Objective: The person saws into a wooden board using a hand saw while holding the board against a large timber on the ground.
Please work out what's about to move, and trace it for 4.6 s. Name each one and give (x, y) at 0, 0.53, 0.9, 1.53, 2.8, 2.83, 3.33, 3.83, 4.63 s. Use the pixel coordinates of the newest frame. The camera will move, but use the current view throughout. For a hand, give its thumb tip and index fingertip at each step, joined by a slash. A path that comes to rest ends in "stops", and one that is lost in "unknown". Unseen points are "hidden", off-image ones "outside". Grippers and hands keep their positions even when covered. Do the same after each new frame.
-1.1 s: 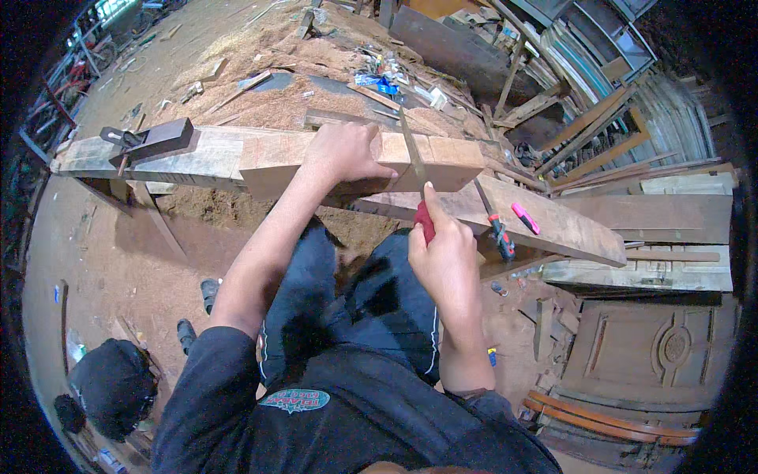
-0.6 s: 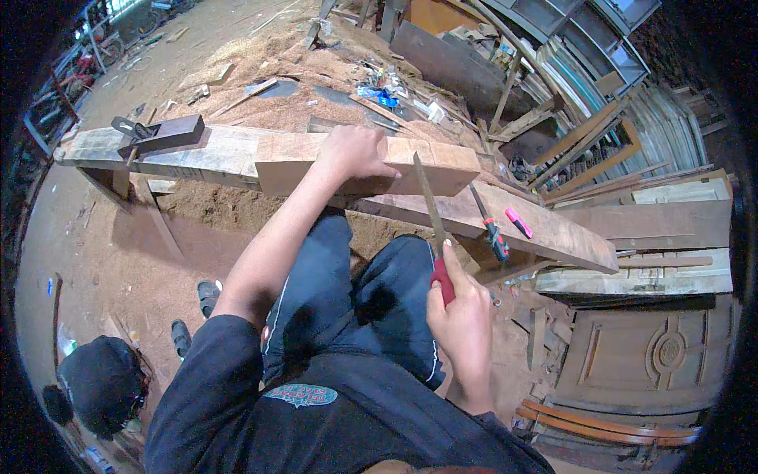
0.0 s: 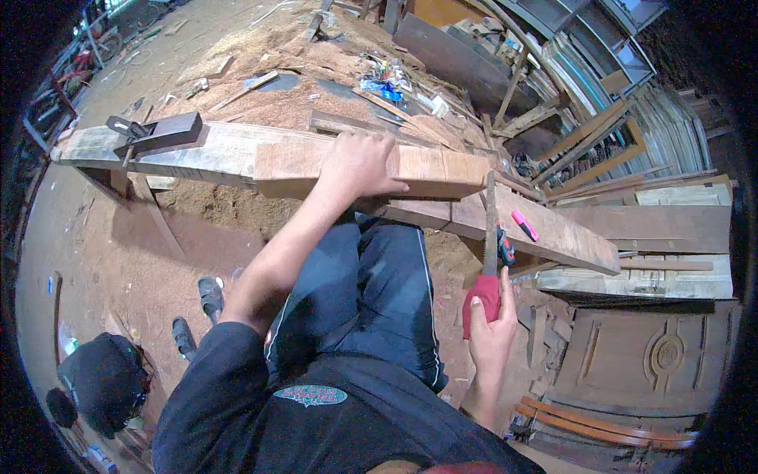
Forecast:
thick wooden board with saw cuts: (372, 169) (385, 212) (392, 213) (391, 202) (381, 170) (381, 170) (376, 177) (374, 178) (384, 176)
hand saw with red handle: (489, 261) (498, 265) (485, 269) (473, 268) (454, 214) (455, 214) (452, 208) (449, 216) (448, 210)
left hand: (405, 187)/(388, 144) (398, 227)/(399, 200) (390, 235)/(396, 201) (368, 234)/(391, 192) (404, 179)/(384, 145) (405, 181)/(385, 146) (409, 189)/(388, 150) stops
right hand: (479, 300)/(501, 271) (479, 296)/(491, 289) (465, 295)/(478, 287) (460, 294)/(468, 286) (456, 264)/(475, 224) (456, 263)/(474, 223) (456, 259)/(469, 212) (452, 271)/(465, 220) (445, 269)/(455, 222)

